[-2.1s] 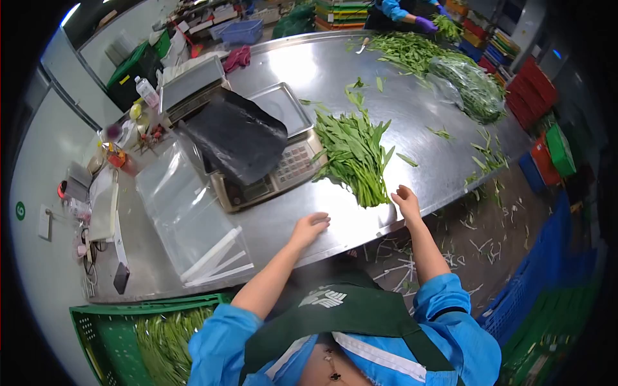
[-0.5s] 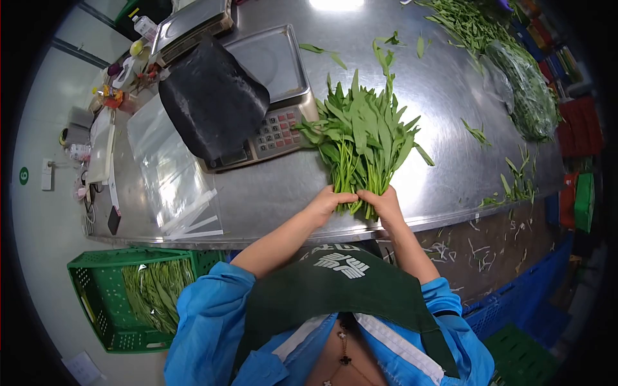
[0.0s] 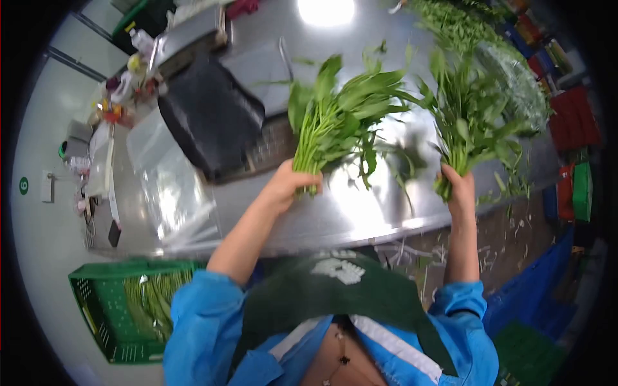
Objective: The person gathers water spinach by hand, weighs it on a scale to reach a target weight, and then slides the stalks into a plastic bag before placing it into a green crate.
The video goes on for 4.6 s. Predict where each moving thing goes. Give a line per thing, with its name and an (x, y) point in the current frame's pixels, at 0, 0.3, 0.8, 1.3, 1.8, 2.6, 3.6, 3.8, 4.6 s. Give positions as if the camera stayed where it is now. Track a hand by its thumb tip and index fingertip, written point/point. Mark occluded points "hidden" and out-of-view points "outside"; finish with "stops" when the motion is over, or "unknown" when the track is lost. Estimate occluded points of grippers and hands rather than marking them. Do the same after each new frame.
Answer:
bunch of water spinach: (396, 130) (393, 119) (357, 174) (461, 126) (443, 156) (416, 145) (497, 106) (347, 171) (476, 44)
left hand: (319, 179)/(319, 167) (306, 167)/(315, 152) (346, 222)/(351, 217) (379, 174)/(371, 169) (402, 181)/(399, 179) (375, 192)/(369, 188) (244, 205)/(250, 192) (266, 219)/(272, 208) (152, 146)/(149, 123)
right hand: (445, 166)/(447, 160) (447, 176)/(455, 170) (352, 210)/(346, 205) (432, 200)/(427, 174) (407, 195)/(406, 185) (381, 195)/(388, 180) (464, 131)/(466, 126) (419, 178)/(401, 170) (453, 103)/(454, 96)

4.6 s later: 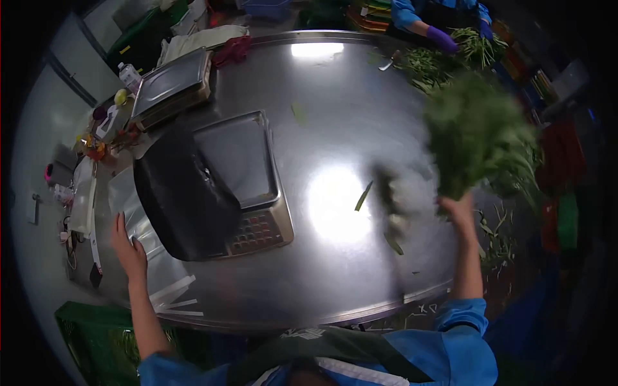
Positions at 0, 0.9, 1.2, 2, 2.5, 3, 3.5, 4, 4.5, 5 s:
bunch of water spinach: (475, 140) (469, 235) (514, 294) (513, 294) (424, 73) (219, 176) stops
black plastic sheet: (185, 195) (185, 195) (185, 195) (185, 195) (223, 178) (233, 194) (229, 188) (238, 185) stops
loose spinach leaf: (363, 196) (363, 196) (394, 251) hidden hidden hidden hidden hidden hidden hidden
loose spinach leaf: (394, 243) (394, 243) (400, 249) (414, 267) hidden hidden hidden hidden hidden hidden
left hand: (130, 233)/(125, 211) (362, 228)/(358, 206) (391, 249)/(398, 244) (295, 279)/(319, 247) (217, 230)/(224, 225) (210, 239)/(215, 237) (190, 213)/(186, 200) (222, 177)/(218, 148) (243, 132)/(238, 105) (370, 91)/(354, 83)
right hand: (439, 201)/(441, 190) (492, 250)/(488, 246) (493, 324)/(493, 317) (510, 305)/(509, 300) (333, 140)/(337, 145) (246, 190)/(249, 156) (228, 150)/(232, 141) (259, 148)/(267, 146) (363, 179)/(374, 167) (406, 156)/(407, 154)

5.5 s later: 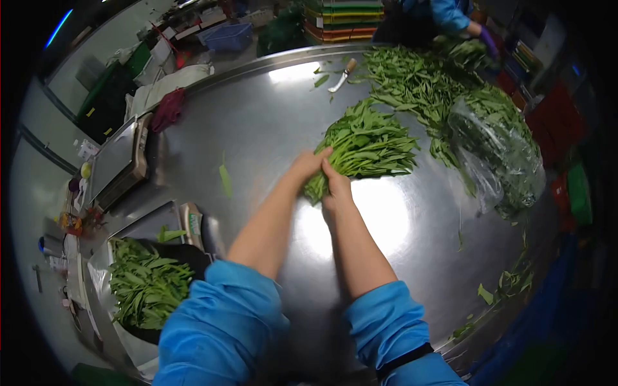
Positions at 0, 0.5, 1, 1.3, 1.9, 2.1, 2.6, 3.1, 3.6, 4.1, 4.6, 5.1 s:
bunch of water spinach: (154, 285) (154, 285) (154, 285) (154, 285) (154, 285) (154, 285) (154, 285) (154, 285) (154, 285) (154, 285) (154, 285) (164, 307)
bunch of water spinach: (359, 150) (305, 313) (303, 326) (307, 320) (286, 321) (285, 317) (293, 317) stops
small handful of water spinach: hidden hidden hidden hidden (348, 329) (348, 350) (128, 171) (152, 263) (152, 263) (152, 263) (152, 263) (170, 294)
black plastic sheet: (172, 285) (172, 285) (172, 285) (172, 285) (172, 285) (172, 285) (172, 285) (172, 285) (172, 285) (172, 285) (172, 285) (184, 297)
left hand: (330, 149)/(321, 161) (288, 361)/(290, 351) outside/(288, 384) (305, 382)/(315, 379) (307, 376)/(301, 374) (307, 375)/(302, 373) outside unknown
right hand: (325, 159)/(324, 156) (307, 369)/(314, 352) (321, 367)/(325, 357) (332, 368)/(337, 351) (339, 371)/(342, 356) outside/(344, 379) (149, 320)/(135, 304) outside/(153, 376) (202, 377)/(201, 374) (163, 330)/(155, 327) (474, 323)/(476, 315) (179, 351)/(188, 332)

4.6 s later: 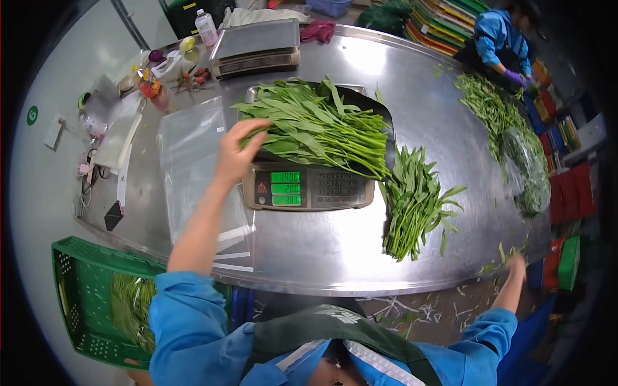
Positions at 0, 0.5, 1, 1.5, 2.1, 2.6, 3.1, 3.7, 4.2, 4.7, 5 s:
bunch of water spinach: (319, 127) (325, 155) (357, 212) (350, 269) (327, 267) (273, 266) (239, 253) (236, 267) (141, 240) (165, 237) (179, 236)
small handful of water spinach: (324, 121) (329, 149) (359, 210) hidden hidden hidden hidden hidden hidden hidden hidden
black plastic sheet: (328, 131) (345, 154) (343, 199) (346, 260) (328, 259) (283, 254) (246, 239) (243, 251) (206, 195) (200, 126) outside
clear plastic bag: (198, 169) (198, 169) (198, 169) (196, 181) (198, 183) (199, 193) (214, 220) (227, 266) (161, 245) (181, 209) (181, 222)
left hand: (269, 139)/(269, 117) (315, 202)/(319, 186) (351, 214)/(340, 197) (218, 248)/(220, 240) (205, 236)/(203, 232) (215, 238)/(216, 236) (199, 265)/(208, 255) (206, 309)/(208, 306) (60, 309)/(87, 325) (67, 251)/(82, 267) (57, 250)/(79, 244)
right hand: (510, 237)/(510, 234) (372, 178)/(361, 175) (360, 229)/(380, 188) (343, 314)/(362, 271) (299, 315)/(329, 283) (270, 317)/(266, 295) (233, 297)/(235, 266) (265, 300)/(274, 301) (117, 332)/(132, 325) (53, 227)/(54, 186) unknown

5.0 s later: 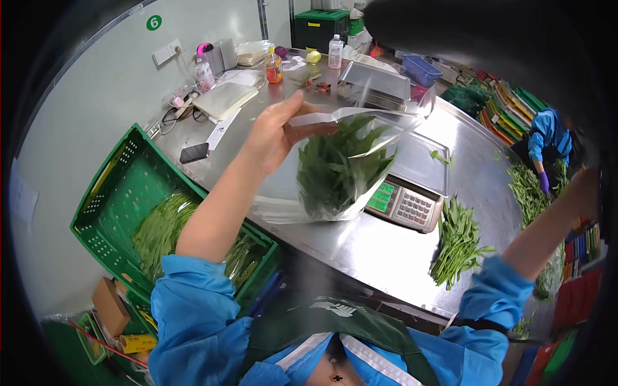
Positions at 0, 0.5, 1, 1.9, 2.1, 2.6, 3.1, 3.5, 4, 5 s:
bunch of water spinach: (343, 166) (293, 174) (327, 197) (311, 247) (311, 247) (313, 239) (319, 226) (301, 224) (149, 211) (174, 233)
black plastic sheet: (473, 39) (399, 138) stops
clear plastic bag: (346, 159) (283, 161) (320, 226) (312, 260) (312, 260) (313, 239) (319, 226) (302, 226) (146, 216) (174, 235)
left hand: (293, 88)/(320, 104) (173, 130)/(194, 130) (223, 286)/(257, 300) (269, 322)/(275, 322) (273, 298)/(273, 287) (283, 263)/(278, 261) (306, 226)/(300, 213) (286, 220)/(289, 213) (139, 240)/(136, 223) (142, 213)/(137, 209)
right hand: (593, 149)/(593, 145) (331, 210)/(327, 189) (368, 192)/(368, 188) (376, 364)/(374, 357) (375, 329)/(371, 316) (359, 264)/(357, 274) (342, 248)/(351, 230) (333, 251)/(326, 233) (206, 246)/(203, 218) (368, 200)/(367, 201)

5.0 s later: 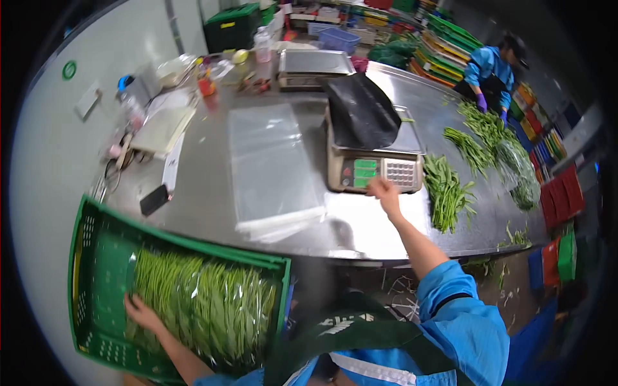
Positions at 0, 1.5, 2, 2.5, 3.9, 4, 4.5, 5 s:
bunch of water spinach: (445, 193) (448, 189) (445, 196) (442, 201) (381, 126) (380, 126) (390, 136) (390, 136)
black plastic sheet: (362, 111) (362, 111) (362, 111) (362, 111) (399, 136) (398, 137) (404, 138) (404, 138)
clear plastic bag: (179, 301) (206, 286) stops
small water spinach sprig: hidden hidden hidden hidden (459, 159) (459, 159) (453, 176) (483, 127)
left hand: (135, 295)/(128, 293) (452, 201)/(446, 204) (443, 208)/(443, 211) (437, 216)/(439, 222) (404, 151)/(409, 148) (404, 153)/(409, 149) (408, 127)/(409, 124) (403, 97)/(401, 94)
right hand: (370, 183)/(367, 184) (449, 209)/(445, 209) (458, 217)/(448, 216) (453, 220)/(443, 220) (422, 135)/(416, 120) (417, 133)/(413, 121) (458, 163)/(454, 154) (481, 136)/(481, 133)

